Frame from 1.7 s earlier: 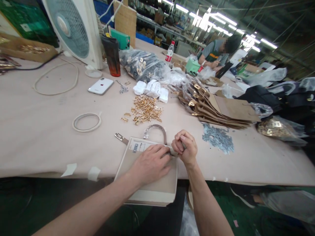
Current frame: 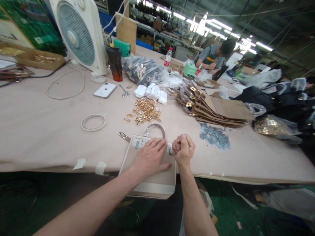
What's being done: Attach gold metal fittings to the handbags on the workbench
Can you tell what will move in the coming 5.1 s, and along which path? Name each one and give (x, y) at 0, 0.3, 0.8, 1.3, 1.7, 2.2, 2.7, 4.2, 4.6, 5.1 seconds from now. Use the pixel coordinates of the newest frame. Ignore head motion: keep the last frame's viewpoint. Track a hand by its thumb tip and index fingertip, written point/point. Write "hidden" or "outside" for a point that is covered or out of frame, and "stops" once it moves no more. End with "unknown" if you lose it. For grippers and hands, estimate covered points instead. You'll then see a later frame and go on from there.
tape-wrapped cylindrical pressing tool: (175, 149) (172, 148) (182, 146) (163, 148) (163, 150) (159, 149) (157, 143) (155, 142) (156, 139) (155, 138)
left hand: (171, 164)/(169, 145) (171, 164)/(170, 144) (157, 156)/(157, 145) (154, 150)/(158, 145) (154, 150)/(156, 147) (153, 149)/(156, 147) (153, 150)/(156, 143) (155, 155)/(157, 145) (156, 154)/(157, 144) (155, 152)/(157, 143)
right hand: (185, 134)/(181, 145) (182, 134)/(179, 145) (191, 132)/(187, 139) (174, 141)/(167, 149) (174, 146)/(166, 153) (165, 143)/(159, 150) (164, 128)/(159, 137) (160, 130)/(159, 141) (161, 123)/(160, 134) (157, 121)/(157, 130)

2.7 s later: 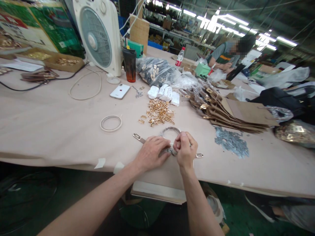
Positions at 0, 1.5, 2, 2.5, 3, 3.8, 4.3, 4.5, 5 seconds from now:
tape-wrapped cylindrical pressing tool: (176, 148) (175, 148) (177, 144) (174, 142) (171, 145) (171, 154) (169, 149) (172, 148) (183, 147)
left hand: (170, 154)/(173, 148) (173, 159)/(174, 150) (173, 159)/(174, 148) (172, 157)/(173, 147) (172, 156)/(169, 153) (170, 158)/(171, 149) (172, 161)/(171, 152) (172, 161)/(172, 151) (165, 161)/(162, 139)
right hand: (185, 133)/(179, 143) (182, 136)/(180, 147) (184, 129)/(181, 139) (177, 125)/(177, 135) (165, 137)/(167, 147) (163, 149)/(163, 157) (174, 134)/(174, 146) (175, 134)/(175, 146) (192, 131)/(189, 140)

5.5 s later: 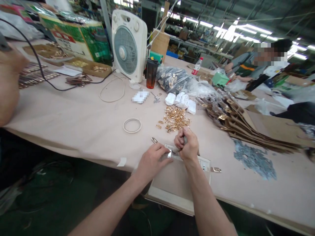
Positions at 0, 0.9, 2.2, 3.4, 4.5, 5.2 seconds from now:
beige handbag with handle: (178, 180) (177, 181) (178, 184) hidden (221, 193) (215, 182)
tape-wrapped cylindrical pressing tool: (182, 144) (170, 150) (172, 149) (280, 194) (283, 197) (283, 197)
right hand: (186, 127)/(182, 137) (162, 144)/(164, 152) (172, 137)/(171, 147) (308, 185)/(310, 188) (241, 203)/(241, 196) (233, 197)/(249, 200)

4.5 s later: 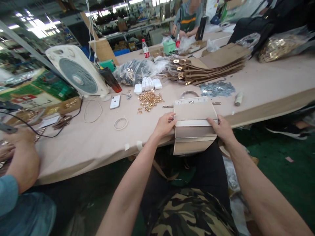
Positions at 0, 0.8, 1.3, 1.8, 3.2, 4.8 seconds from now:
beige handbag with handle: (195, 121) (196, 120) (197, 119) (190, 120) (192, 113) (191, 116)
short piece of white tape: (127, 147) (127, 147) (125, 146) (127, 148) (214, 111) (199, 100)
left hand: (176, 121)/(177, 114) (151, 140)/(151, 134) (125, 145)/(125, 143) (126, 142)/(124, 144) (201, 109)/(203, 102) (206, 111)/(203, 101)
right hand: (208, 118)/(211, 115) (205, 119)/(218, 115) (206, 119)/(218, 114) (207, 113)/(215, 106) (215, 101)/(213, 104) (200, 98)/(202, 95)

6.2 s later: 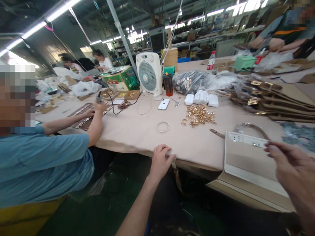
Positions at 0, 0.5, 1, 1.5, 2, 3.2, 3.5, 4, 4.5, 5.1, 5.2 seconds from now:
long strip of white tape: (172, 157) (174, 164) (207, 169) (238, 177) (244, 182) (248, 181) (253, 180) (258, 178) (263, 179) (248, 167) (249, 166)
left hand: (174, 155)/(172, 149) (170, 155)/(170, 159) (206, 166)/(206, 148) (239, 175)/(243, 183) (247, 179)/(245, 189) (252, 179)/(250, 189) (254, 178)/(250, 189) (264, 174)/(259, 185) (270, 175)/(265, 185) (262, 162)/(265, 168) (260, 162)/(265, 167)
right hand: (260, 149)/(257, 142) (194, 157)/(191, 151) (213, 167)/(209, 159) (249, 176)/(247, 175) (259, 186)/(256, 174) (260, 184)/(258, 186) (262, 183)/(262, 187) (269, 181)/(266, 171) (279, 182)/(275, 185) (277, 139)/(270, 141) (267, 137)/(262, 140)

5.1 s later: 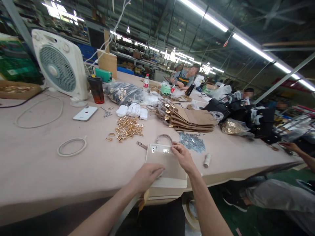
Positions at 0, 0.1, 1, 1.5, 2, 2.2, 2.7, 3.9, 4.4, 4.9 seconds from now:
long strip of white tape: (158, 176) (159, 174) (159, 175) (160, 170) (157, 163) (156, 161) (154, 165) (159, 182) (160, 184) (166, 187)
left hand: (164, 170)/(167, 173) (163, 170)/(167, 172) (163, 172)/(168, 169) (162, 167)/(165, 162) unknown
right hand: (172, 148)/(170, 149) (169, 147)/(168, 149) (165, 150)/(165, 144) (170, 144)/(168, 142) (165, 156)/(164, 149) (172, 153)/(170, 148) (158, 163)/(155, 161) (166, 184)/(161, 180) (163, 185)/(160, 185) (166, 192)/(165, 190)

